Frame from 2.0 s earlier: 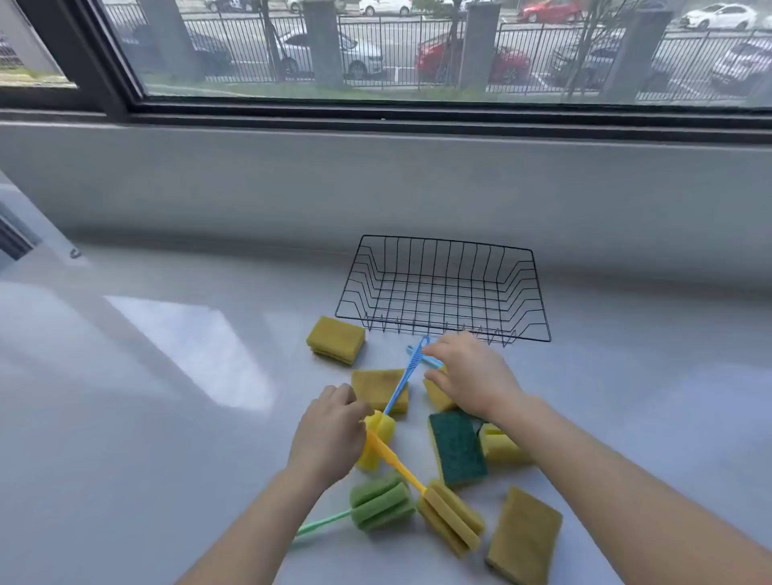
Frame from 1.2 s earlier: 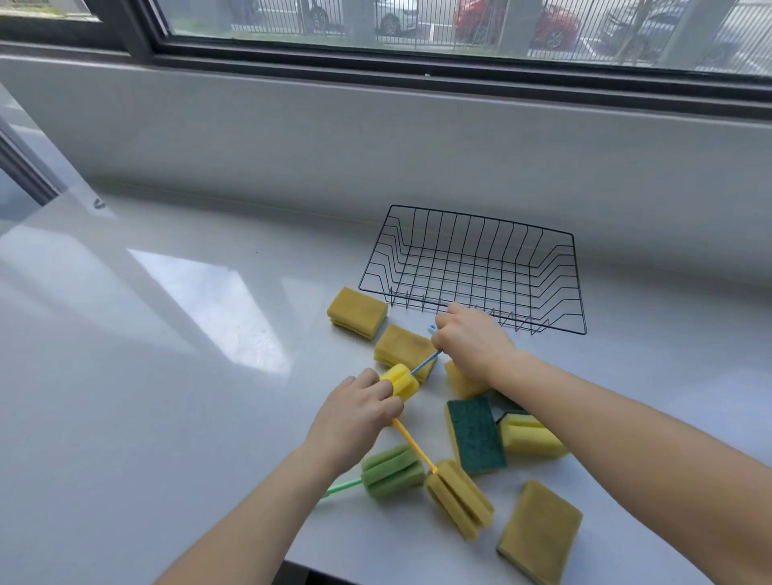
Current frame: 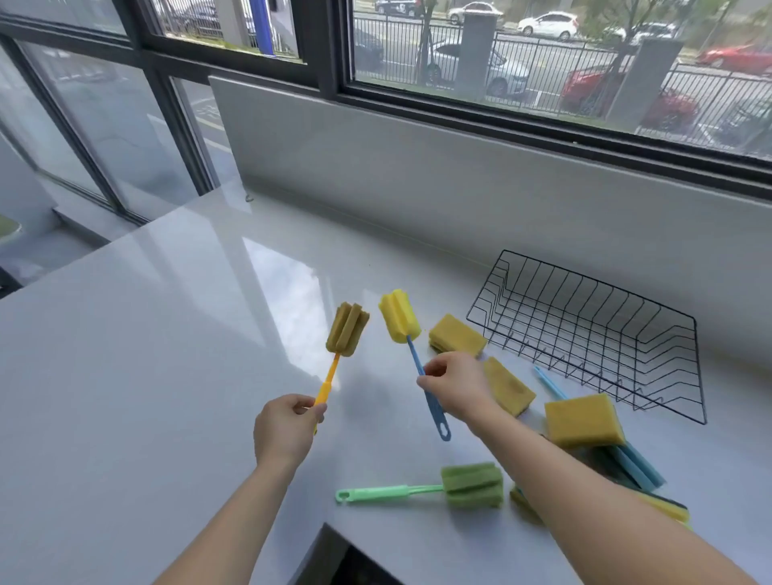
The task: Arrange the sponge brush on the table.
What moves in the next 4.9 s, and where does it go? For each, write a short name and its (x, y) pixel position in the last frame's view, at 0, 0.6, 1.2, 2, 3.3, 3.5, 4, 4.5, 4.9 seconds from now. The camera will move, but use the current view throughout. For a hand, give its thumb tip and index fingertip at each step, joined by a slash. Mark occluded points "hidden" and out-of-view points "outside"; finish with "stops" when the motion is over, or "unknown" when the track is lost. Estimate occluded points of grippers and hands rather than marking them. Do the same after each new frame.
brown sponge brush with orange handle: (335, 361) (299, 367) (307, 371) stops
yellow sponge brush with blue handle: (414, 353) (346, 365) (337, 373) stops
green sponge brush: (428, 489) (428, 489) (428, 489) (428, 489) (404, 432) (404, 428) (406, 421) (410, 418) (397, 412)
blue sponge brush: (609, 447) (609, 447) (609, 447) (609, 447) (616, 461) (614, 461) (596, 406) (637, 390) (635, 339)
left hand: (322, 403)/(323, 411) (297, 396)/(293, 405) (299, 403)/(295, 397) (336, 405)/(337, 388) (402, 443)/(411, 440) (404, 437)/(412, 437) (405, 430)/(414, 429) (409, 427)/(418, 428) (395, 419)/(405, 418)
right hand: (421, 380)/(422, 381) (347, 389)/(349, 391) (330, 396)/(337, 395) (374, 390)/(378, 386) (554, 384)/(549, 384) (554, 386)/(553, 388) (578, 376)/(567, 381) (650, 363)/(626, 361) (620, 341)/(626, 352)

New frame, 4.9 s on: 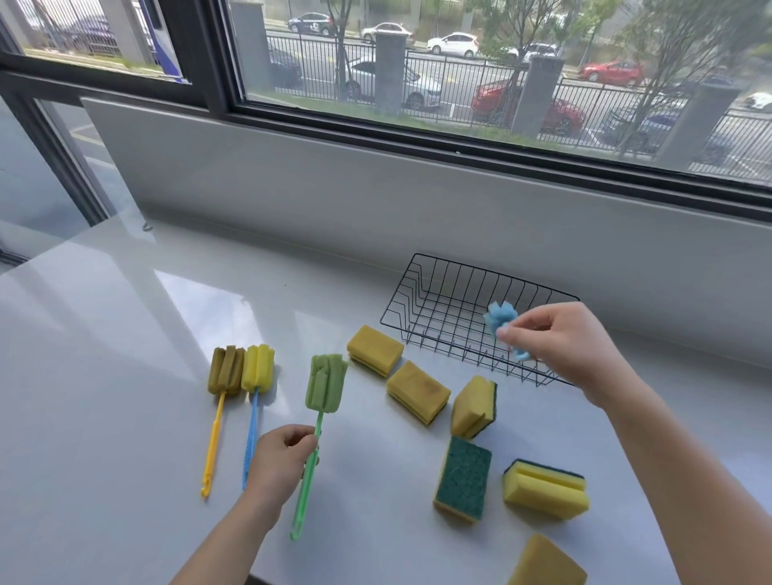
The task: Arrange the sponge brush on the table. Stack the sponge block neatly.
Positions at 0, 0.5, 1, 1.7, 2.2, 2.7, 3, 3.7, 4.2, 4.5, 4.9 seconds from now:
green sponge brush: (316, 433) (236, 434) (171, 430) (184, 421) stops
blue sponge brush: (508, 328) (345, 371) (299, 392) (285, 405) stops
yellow and green sponge block: (463, 479) (463, 479) (463, 479) (463, 479) (463, 479) (463, 479) (463, 479) (467, 479) (473, 475) (529, 465) (601, 485)
yellow and green sponge block: (545, 489) (545, 489) (545, 489) (545, 489) (545, 489) (545, 489) (545, 489) (530, 487) (559, 483) (579, 495) (598, 535)
left hand: (311, 441)/(321, 439) (231, 445)/(240, 436) (165, 439)/(172, 438) (179, 424)/(179, 419) (171, 431)/(167, 413) (224, 432)/(224, 406) (291, 437)/(293, 408) (477, 522)/(455, 443) (476, 507)/(459, 447) (536, 492)/(515, 435) (606, 508)/(581, 452)
right hand: (498, 331)/(503, 341) (378, 415)/(370, 381) (315, 434)/(296, 417) (287, 434)/(288, 418) (286, 430)/(290, 417) (301, 434)/(310, 416) (355, 446)/(360, 426) (532, 493)/(533, 442) (599, 511)/(558, 484) (621, 520)/(588, 491) (624, 489)/(601, 493)

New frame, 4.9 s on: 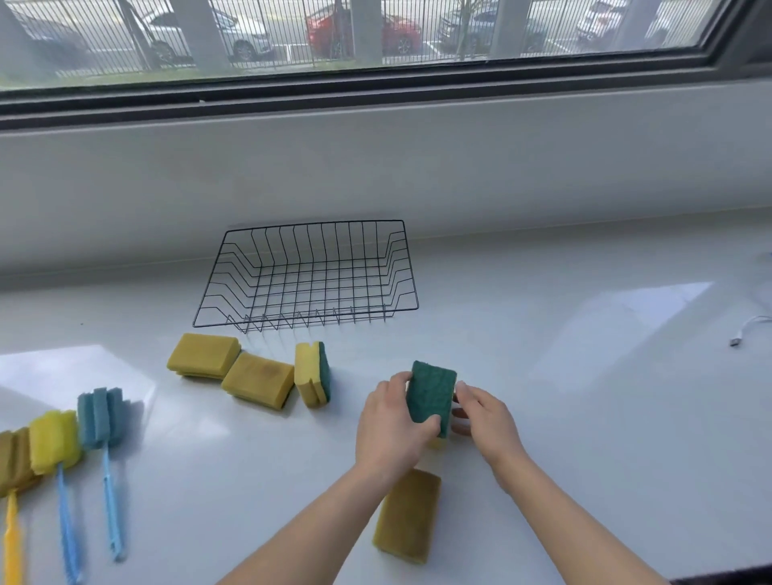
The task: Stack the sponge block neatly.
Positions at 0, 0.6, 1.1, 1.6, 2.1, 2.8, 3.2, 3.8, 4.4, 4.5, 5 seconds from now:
yellow and green sponge block: (312, 373) (312, 373) (318, 364) (325, 373) (331, 409) (326, 432) (312, 412) (338, 458) (347, 438) (352, 430) (372, 418)
yellow and green sponge block: (431, 396) (421, 382) (414, 383) (414, 383) (414, 383) (414, 383) (414, 383) (414, 383) (414, 383) (414, 383) (418, 378)
yellow and green sponge block: (442, 438) (422, 419) (400, 427) (400, 427) (400, 427) (400, 427) (400, 427) (400, 427) (400, 427) (400, 427) (414, 419)
yellow and green sponge block: (409, 515) (409, 515) (409, 515) (409, 515) (403, 513) (365, 459) (322, 439) (320, 423) (332, 402) (339, 397) (358, 384)
left hand: (437, 414)/(412, 372) (399, 411)/(386, 374) (328, 386)/(329, 332) (329, 383)/(314, 340) (339, 433)/(295, 394) (314, 480)/(301, 412) (329, 478)/(308, 414) (330, 438)/(300, 397) (335, 423)/(320, 395) (340, 417)/(325, 390) (359, 400)/(347, 373)
right hand: (457, 386)/(443, 398) (436, 363)/(436, 364) (418, 416)/(420, 402) (424, 459)/(423, 435) (412, 464)/(412, 443) (367, 458)/(358, 452) (358, 404)/(326, 435) (350, 440)/(330, 436) (396, 418)/(392, 395) (429, 388)/(429, 370) (422, 380)/(437, 367)

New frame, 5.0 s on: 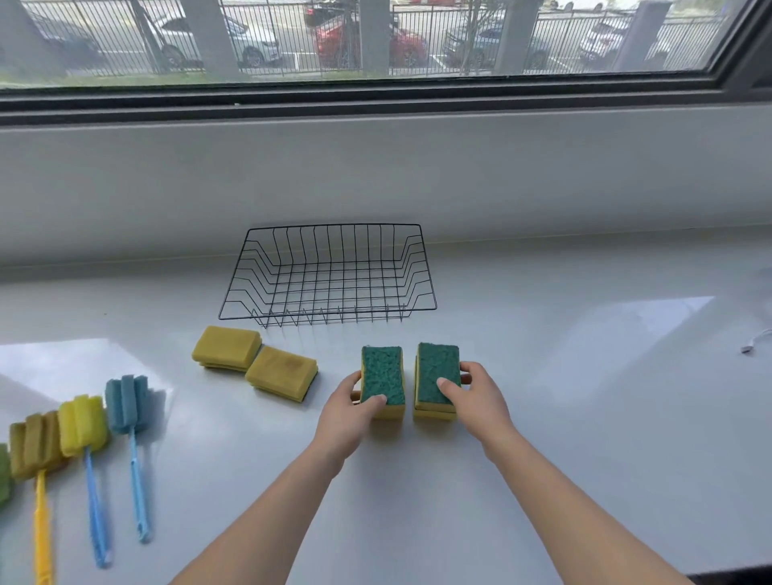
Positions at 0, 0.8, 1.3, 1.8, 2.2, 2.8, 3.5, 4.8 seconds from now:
yellow and green sponge block: (227, 349) (227, 349) (227, 349) (233, 346) (227, 356) (237, 406) (241, 428) (345, 413)
yellow and green sponge block: (282, 373) (282, 373) (282, 373) (268, 368) (268, 362) (277, 372) (230, 390) (343, 375)
yellow and green sponge block: (438, 375) (429, 364) (437, 358) stops
yellow and green sponge block: (434, 414) (432, 400) (426, 398) stops
left hand: (381, 394)/(368, 369) (389, 387)/(373, 368) (276, 392)/(272, 363) (240, 373)/(234, 336) (216, 378)/(220, 349) (206, 416)/(206, 401) (221, 387)/(224, 394) (332, 375)/(306, 364)
right hand: (441, 377)/(454, 366) (432, 364)/(444, 347) (338, 349)/(333, 327) (275, 392)/(286, 359) (282, 382)/(289, 354) (298, 379)/(286, 379) (246, 392)/(255, 388) (372, 381)/(372, 366)

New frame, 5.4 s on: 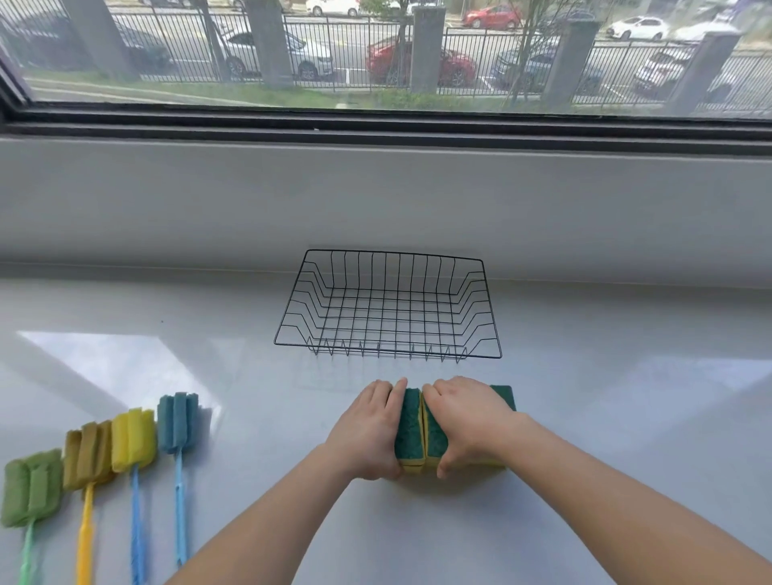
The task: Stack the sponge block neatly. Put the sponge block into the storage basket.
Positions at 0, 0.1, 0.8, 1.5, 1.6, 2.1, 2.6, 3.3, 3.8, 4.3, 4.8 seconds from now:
yellow and green sponge block: (409, 468) (410, 469) (396, 460) (356, 357) (353, 342) (344, 307) (342, 312) (337, 309) stops
yellow and green sponge block: (407, 425) (407, 426) (383, 417) (341, 314) (338, 301) (344, 275) (342, 286) (337, 279) stops
yellow and green sponge block: (434, 464) (434, 466) (426, 458) (386, 370) (384, 354) (378, 306) (367, 312) stops
yellow and green sponge block: (503, 398) (503, 398) (503, 398) (503, 398) (503, 398) (503, 398) (503, 398) (503, 398) (503, 398) (503, 398) (492, 418)
yellow and green sponge block: (437, 425) (436, 426) (429, 422) (392, 338) (389, 322) (378, 277) (368, 288) (371, 278) stops
left hand: (406, 467)/(404, 375) (408, 468)/(404, 381) (391, 457)/(384, 379) (352, 352)/(337, 283) (348, 336)/(335, 271) (344, 299)/(342, 253) (343, 310)/(343, 262) (336, 306)/(330, 256) (332, 300)/(328, 255) (377, 334)/(374, 298) (451, 409)/(440, 380)
right hand: (440, 476)/(435, 405) (439, 473)/(435, 405) (430, 446)/(432, 410) (389, 375)/(392, 325) (387, 351)/(388, 305) (376, 301)/(379, 270) (362, 308)/(366, 276) (361, 292)/(379, 277) (379, 288)/(403, 268) (438, 319)/(444, 302) (500, 403)/(517, 387)

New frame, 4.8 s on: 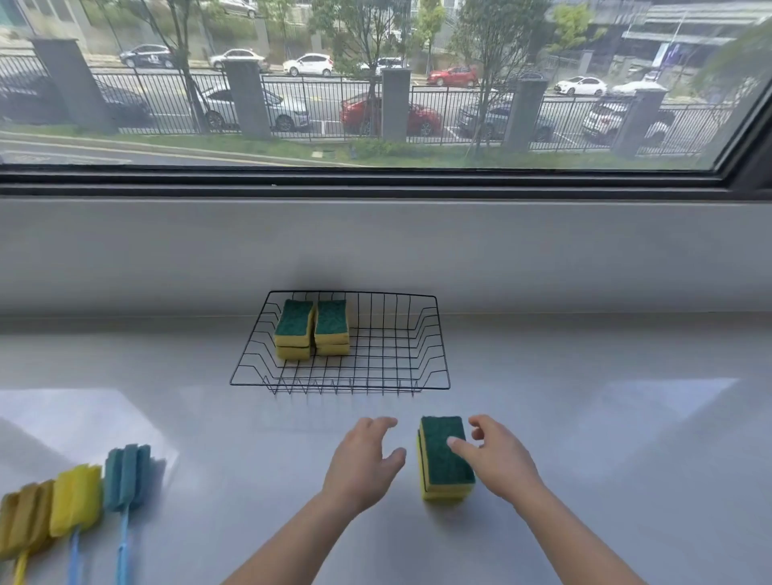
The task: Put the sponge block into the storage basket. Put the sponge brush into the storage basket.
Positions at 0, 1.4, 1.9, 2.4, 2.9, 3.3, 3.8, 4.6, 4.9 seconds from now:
yellow sponge brush with blue handle: (75, 544) (75, 544) (75, 544) (75, 544) (75, 544) (75, 544) (75, 544) (116, 531) (124, 533)
blue sponge brush: (124, 522) (124, 522) (124, 522) (124, 522) (124, 522) (124, 522) (124, 522) (158, 517) (167, 516)
yellow and green sponge block: (446, 451) (379, 319) (375, 326) (369, 320) stops
yellow and green sponge block: (444, 495) (386, 369) (382, 369) (371, 357) (366, 349) stops
left hand: (402, 444)/(394, 416) (371, 321)/(362, 315) (365, 338)/(357, 331) (353, 343)/(351, 330) (337, 351)/(336, 343) (296, 375)/(291, 368) (205, 446)/(199, 424) (72, 568)/(62, 581) outside/(69, 580)
right hand: (450, 436)/(469, 419) (379, 322)/(387, 319) (384, 329)/(392, 327) (373, 328)/(384, 332) (374, 333)/(386, 320) (353, 360)/(360, 337) (259, 415)/(267, 388) (105, 544)/(137, 535) (125, 552)/(134, 548)

